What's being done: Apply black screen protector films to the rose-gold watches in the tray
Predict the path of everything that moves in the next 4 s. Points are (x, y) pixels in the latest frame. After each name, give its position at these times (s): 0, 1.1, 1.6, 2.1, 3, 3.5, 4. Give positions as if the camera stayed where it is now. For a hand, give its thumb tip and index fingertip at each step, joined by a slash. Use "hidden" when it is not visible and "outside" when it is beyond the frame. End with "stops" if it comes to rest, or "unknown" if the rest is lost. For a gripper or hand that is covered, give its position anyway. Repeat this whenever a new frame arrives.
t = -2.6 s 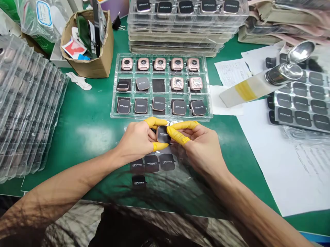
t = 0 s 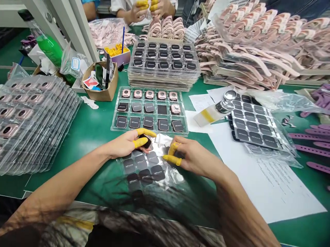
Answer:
rose-gold smartwatch body: (146, 142) (152, 141) (154, 142) (154, 142) (155, 145) (155, 144) (161, 110)
black screen protector film: (137, 196) (137, 196) (137, 197) (165, 224) (155, 145) (156, 145) (161, 110)
white cleaning wipe: (165, 141) (159, 143) (180, 140) stops
left hand: (156, 142)/(155, 137) (158, 155)/(153, 138) (156, 154)/(156, 136) (155, 153)/(158, 136) (155, 156)/(160, 139) (157, 157)/(160, 139) (163, 104)/(157, 106)
right hand: (165, 155)/(173, 158) (154, 142)/(153, 142) (144, 197)/(133, 186) (167, 224)/(155, 222) (156, 142)/(161, 141) (155, 141)/(163, 138) (145, 151)/(143, 151)

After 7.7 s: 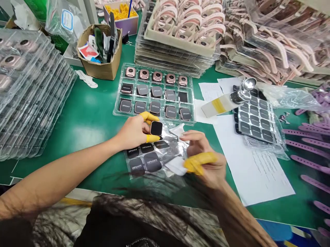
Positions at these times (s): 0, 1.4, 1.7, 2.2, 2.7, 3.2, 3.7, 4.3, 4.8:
rose-gold smartwatch body: (156, 128) (158, 133) (158, 133) (156, 123) (183, 93) stops
rose-gold smartwatch body: (183, 80) (183, 80) (183, 80) (183, 80) (184, 76) (184, 72) (161, 129) (158, 129) (159, 132)
black screen protector film: (176, 165) (158, 132) (158, 133) (156, 123) (183, 93) stops
white cleaning wipe: (177, 131) (177, 131) (177, 131) (177, 131) (177, 131) (177, 131) (181, 133) (184, 136) (167, 131)
left hand: (159, 139)/(157, 123) (157, 142)/(155, 138) (157, 142)/(154, 140) (159, 122)/(153, 114) (185, 87)/(185, 86) (184, 73)/(183, 75) (172, 144)/(161, 124) (166, 143)/(159, 124) (164, 143)/(160, 126)
right hand: (191, 163)/(188, 166) (160, 128)/(165, 129) (161, 127)/(165, 130) (165, 129)/(158, 127) unknown

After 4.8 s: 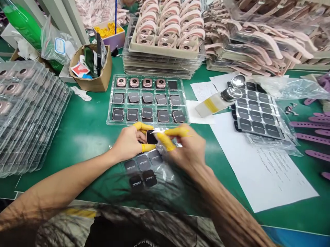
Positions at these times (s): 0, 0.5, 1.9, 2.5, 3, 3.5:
rose-gold smartwatch body: (152, 137) (153, 136) (154, 138) (153, 138) (134, 109) (173, 85)
black screen protector film: (150, 178) (149, 174) (154, 138) (153, 138) (134, 108) (173, 85)
white cleaning wipe: (161, 136) (192, 126) stops
clear backing sheet of black films: (147, 166) (146, 167) (148, 164) (148, 164) (143, 158) (140, 159)
left hand: (157, 149)/(153, 132) (156, 147)/(153, 129) (155, 149)/(155, 133) (155, 148)/(155, 133) (144, 102)/(135, 107) (164, 79)/(163, 76)
right hand: (159, 130)/(163, 135) (151, 173)/(147, 165) (151, 137)/(160, 133) (151, 135)/(159, 132) (140, 145)/(140, 146) (136, 150)/(138, 148)

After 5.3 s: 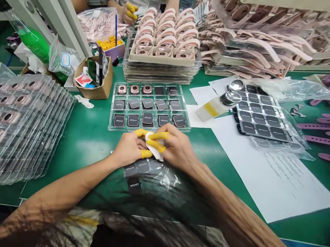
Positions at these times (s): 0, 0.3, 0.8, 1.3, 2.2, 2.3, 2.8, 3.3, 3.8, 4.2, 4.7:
rose-gold smartwatch body: (148, 140) (152, 142) (154, 140) (155, 140) (155, 144) (155, 145) (155, 145) (154, 143) (159, 90) stops
rose-gold smartwatch body: (147, 89) (147, 89) (147, 89) (147, 89) (147, 89) (147, 89) (147, 89) (147, 89) (146, 89) (145, 89) (147, 102)
black screen protector film: (134, 185) (134, 185) (131, 174) (156, 202) (153, 144) (154, 145) (154, 145) (154, 143) (159, 90) stops
white cleaning wipe: (154, 147) (157, 142) (186, 133) (186, 133) (186, 133) (186, 133) (186, 133) (186, 133) (186, 133) (186, 133) (181, 144)
clear backing sheet of black films: (147, 169) (147, 169) (145, 163) (147, 167) (147, 167) (147, 167) (147, 167) (147, 167) (141, 159) (141, 160) (144, 167)
left hand: (156, 156)/(156, 138) (159, 155)/(156, 137) (156, 152)/(155, 135) (157, 153)/(157, 135) (155, 155)/(155, 147) (155, 155)/(154, 148) (156, 155)/(155, 149) (161, 157)/(158, 139) (160, 86)/(157, 90) (144, 94)/(144, 91) unknown
right hand: (153, 143)/(150, 143) (160, 137)/(158, 136) (139, 174)/(133, 170) (160, 174)/(153, 176) (151, 143)/(160, 140) (151, 144)/(160, 139) (150, 143)/(160, 139) (150, 145)/(162, 135) (140, 149)/(138, 148) (139, 150)/(138, 151) (164, 140)/(163, 132)

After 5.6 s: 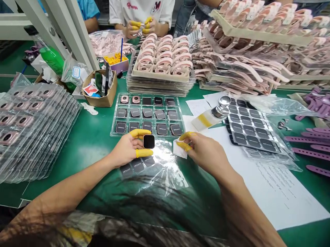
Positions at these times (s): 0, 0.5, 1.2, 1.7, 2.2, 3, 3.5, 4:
rose-gold smartwatch body: (149, 141) (151, 147) (146, 138) (146, 137) (154, 151) stops
black screen protector film: (148, 161) (148, 160) (148, 159) (175, 178) (153, 151) stops
white cleaning wipe: (180, 148) (155, 148) (172, 135) stops
left hand: (155, 155)/(150, 135) (154, 160)/(154, 142) (153, 151)/(147, 134) (154, 151)/(146, 133) (156, 162)/(156, 146) (157, 162)/(156, 146) (156, 159)/(153, 146) (157, 158)/(154, 146)
right hand: (183, 143)/(182, 142) (149, 146)/(146, 146) (149, 155)/(148, 152) (176, 167)/(178, 172) (152, 150)/(159, 147) stops

